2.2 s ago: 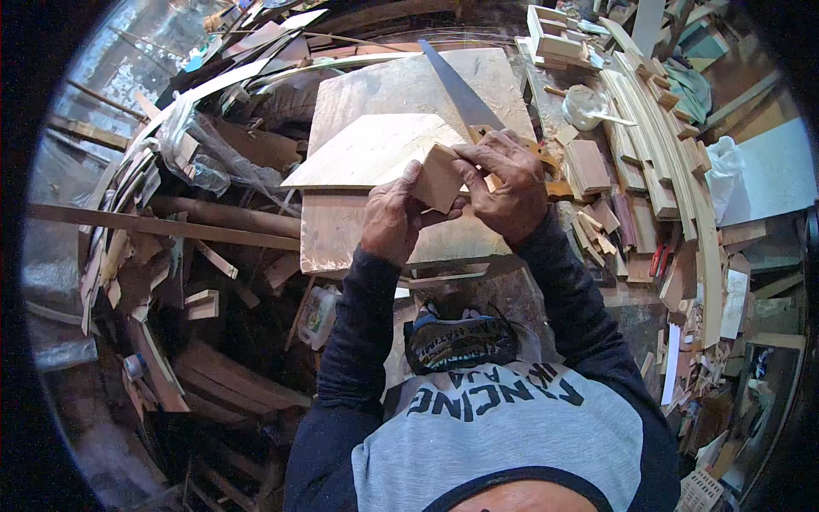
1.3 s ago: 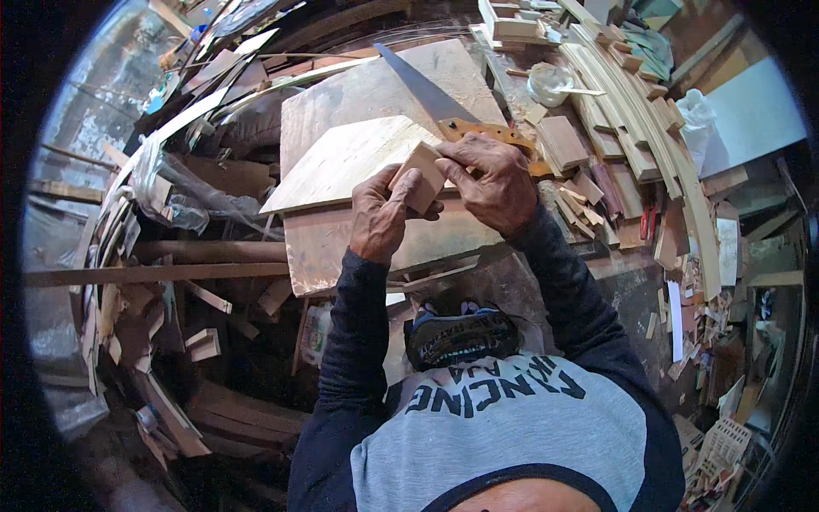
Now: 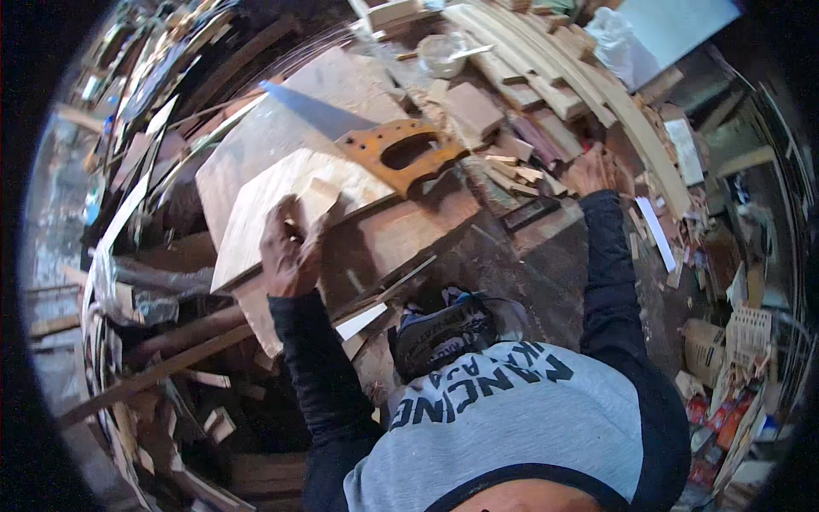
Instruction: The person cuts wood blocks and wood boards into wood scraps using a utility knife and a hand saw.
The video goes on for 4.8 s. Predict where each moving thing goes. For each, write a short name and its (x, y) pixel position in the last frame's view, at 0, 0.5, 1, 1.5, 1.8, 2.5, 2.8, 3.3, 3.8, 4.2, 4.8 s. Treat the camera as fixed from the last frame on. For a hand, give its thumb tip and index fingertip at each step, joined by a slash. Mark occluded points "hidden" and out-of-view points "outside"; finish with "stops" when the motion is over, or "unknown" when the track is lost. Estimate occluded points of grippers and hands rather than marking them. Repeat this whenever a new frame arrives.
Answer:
small square wood block: (315, 202) (313, 205) (305, 210) (305, 205) (304, 208) (296, 203) (296, 207) (289, 214) stops
red utility knife: (585, 143) (500, 213) (325, 227) (296, 226) (290, 226) (323, 248) (349, 240) (383, 211) (342, 264) (370, 286) (394, 290)
thin wood strip: hidden hidden hidden hidden hidden (324, 190) (324, 190) (322, 175) (323, 219) (346, 219) (361, 265)
left hand: (320, 219)/(293, 200) (321, 216)/(292, 195) (315, 218)/(285, 199) (316, 218)/(293, 200) (315, 218)/(293, 199) (302, 218)/(279, 192) (295, 222)/(274, 198) (313, 186)/(311, 172) (304, 230)/(319, 198) (326, 236)/(345, 208) (356, 275)/(347, 269)
right hand: (573, 158)/(592, 143) (542, 239)/(537, 237) (390, 238)/(397, 226) (378, 232)/(350, 196) (369, 232)/(339, 200) (412, 257)/(385, 220) (424, 250)/(413, 228) (445, 226)/(430, 210) (398, 246)/(398, 221) (417, 260)/(421, 228) (439, 275)/(441, 280)

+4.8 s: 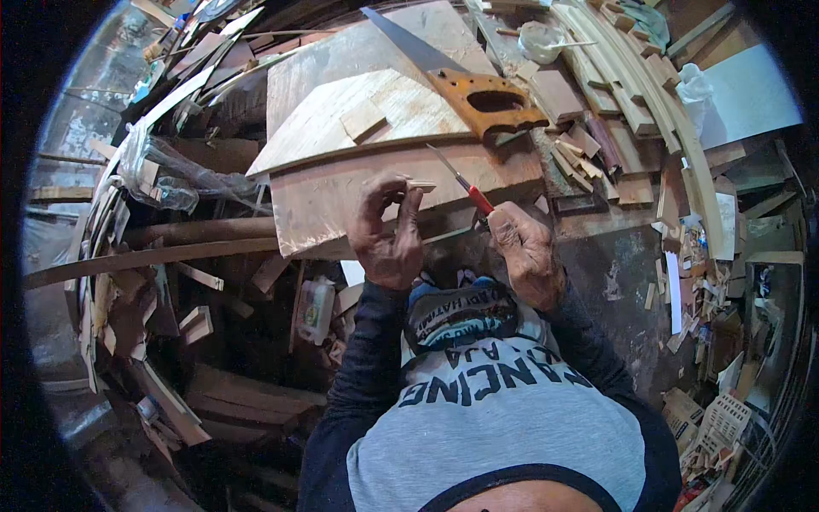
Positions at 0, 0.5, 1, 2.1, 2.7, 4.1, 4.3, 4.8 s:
red utility knife: (470, 189) (461, 222) (457, 218) (613, 203) (638, 225) (625, 164) stops
thin wood strip: (420, 186) (425, 202) (418, 200) (552, 213) (581, 197) stops
left hand: (413, 191)/(407, 181) (421, 207)/(416, 198) (417, 203)/(412, 195) (535, 214)/(532, 201) (570, 223)/(578, 211) (557, 231)/(574, 211) (527, 221)/(533, 194) (360, 140)/(344, 110)
right hand: (496, 216)/(491, 228) (475, 241)/(482, 257) (469, 238)/(477, 254) (595, 223)/(581, 231) (624, 232)/(623, 239) (632, 160)/(631, 175) (632, 158)/(634, 174) (574, 167)/(582, 154)

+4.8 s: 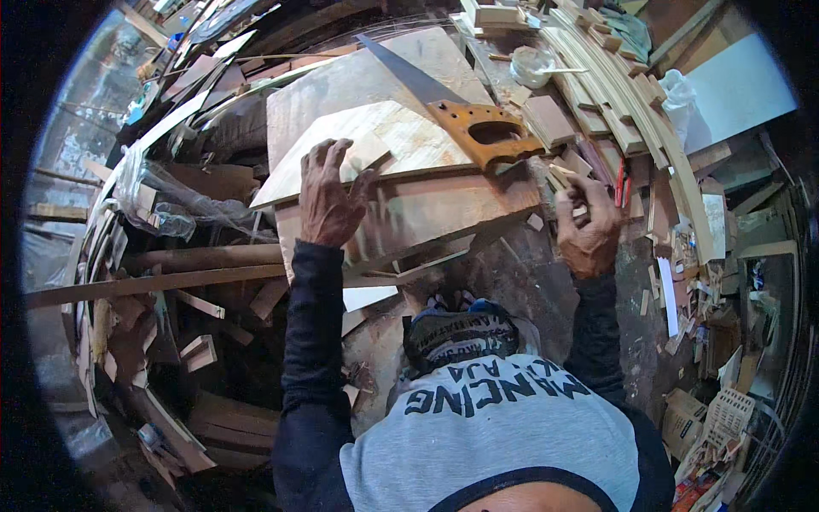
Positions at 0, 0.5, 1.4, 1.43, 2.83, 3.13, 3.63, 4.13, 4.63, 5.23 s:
small square wood block: (369, 152) (371, 143) (411, 192) (414, 194) (415, 219) (431, 228) (429, 234) (430, 234) stops
red utility knife: (619, 183) (619, 183) (619, 183) (619, 183) (616, 257) (536, 240) (483, 253) (478, 251) (465, 246) (469, 205)
left hand: (365, 172)/(349, 143) (364, 162)/(363, 146) (408, 197)/(419, 183) (410, 199)/(419, 187) (407, 228)/(411, 200) (419, 238)/(424, 223) (422, 244)/(423, 233) (421, 249)/(422, 235) (418, 243)/(419, 230) (424, 245)/(428, 203)
right hand: (569, 192)/(576, 179) (521, 180)/(525, 150) (484, 182)/(480, 164) (508, 186)/(503, 169) (617, 265)/(617, 259) (538, 282)/(533, 260) (482, 287)/(484, 288) (476, 284)/(490, 292) (463, 279)/(480, 286) (453, 243)/(457, 263)

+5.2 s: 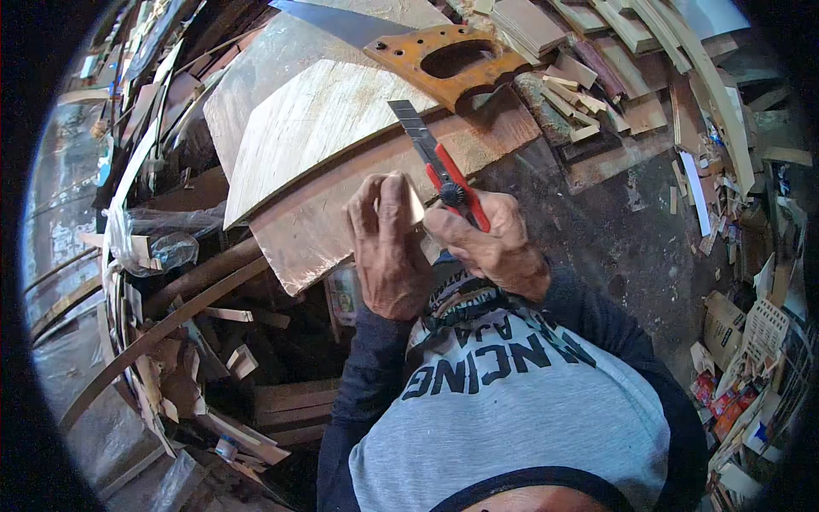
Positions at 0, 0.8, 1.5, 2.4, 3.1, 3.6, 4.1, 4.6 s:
red utility knife: (443, 173) (478, 208) (459, 199) (451, 200) (477, 200) (476, 213) (466, 210) (479, 195)
left hand: (409, 220)/(396, 174) (396, 216)/(391, 205) (402, 222)/(396, 214) (400, 216)/(390, 210) (402, 220)/(399, 204) (406, 221)/(403, 213) (406, 216)/(401, 208) (405, 213)/(400, 206)
right hand: (437, 219)/(450, 237) (490, 238)/(492, 243) (477, 228)/(481, 235) (473, 226)/(485, 245) (493, 230)/(484, 237) (490, 246)/(490, 252) (478, 248)/(490, 249) (488, 231)/(491, 241)

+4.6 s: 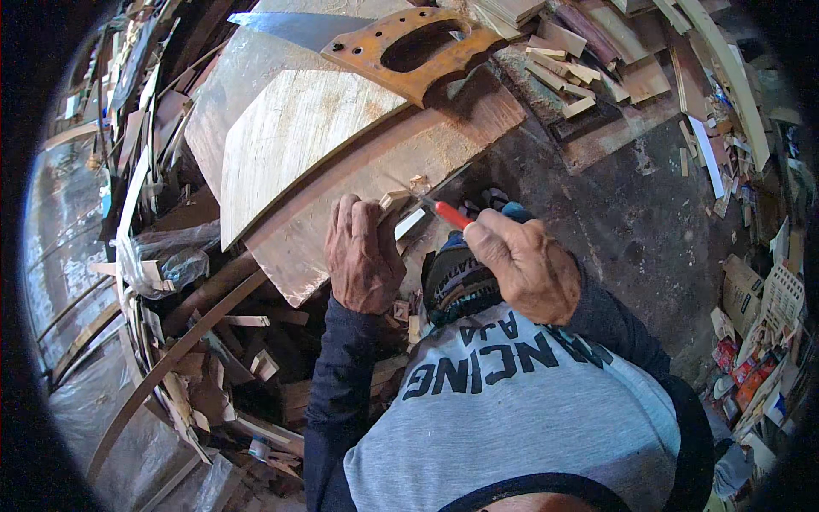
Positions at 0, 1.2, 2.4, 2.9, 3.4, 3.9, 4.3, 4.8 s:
small square wood block: (394, 204) (376, 204) (382, 212) (382, 210) (373, 207) (372, 203) (382, 205) (389, 208)
red utility knife: (445, 211) (447, 208) (438, 225) (433, 221) (428, 215) (426, 218) (470, 214) (633, 168)
left hand: (389, 219)/(382, 214) (381, 213)/(360, 194) (383, 222)/(375, 215) (380, 221)/(376, 213) (369, 211)/(359, 208) (367, 203)/(358, 200) (372, 211)/(364, 199) (400, 226)/(380, 193)
right hand: (473, 235)/(480, 240) (471, 223)/(484, 236) (465, 242)/(470, 243) (455, 237)/(471, 245) (453, 233)/(469, 241) (453, 234)/(471, 243) (494, 223)/(493, 243) (631, 146)/(614, 151)

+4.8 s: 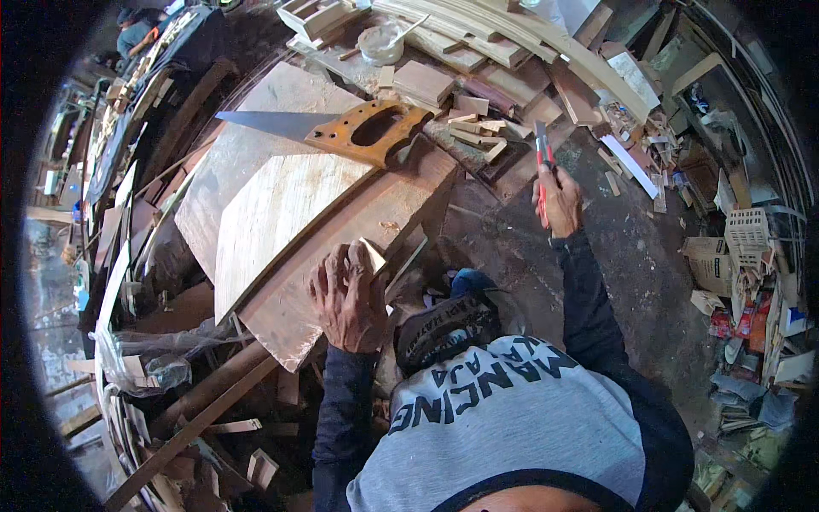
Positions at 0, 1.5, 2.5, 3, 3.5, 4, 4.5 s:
small square wood block: (369, 259) (346, 253) (346, 243) (301, 179) (313, 173) stops
red utility knife: (544, 173) (531, 101) stops
hand saw with orange wooden handle: (331, 131) (331, 131) (323, 133) (340, 133) (396, 188) (416, 197) (429, 195)
left hand: (379, 275)/(360, 246) (328, 247)/(292, 234) (354, 269)/(341, 242) (310, 201)/(292, 185) (322, 202)/(304, 177) (317, 197)/(300, 173) (320, 184)/(302, 169)
right hand: (542, 165)/(533, 178) (505, 113)/(512, 95) (401, 148)/(382, 130) (402, 173)/(426, 165) (469, 239)/(484, 230) (483, 240)/(493, 229) (491, 238)/(483, 199)

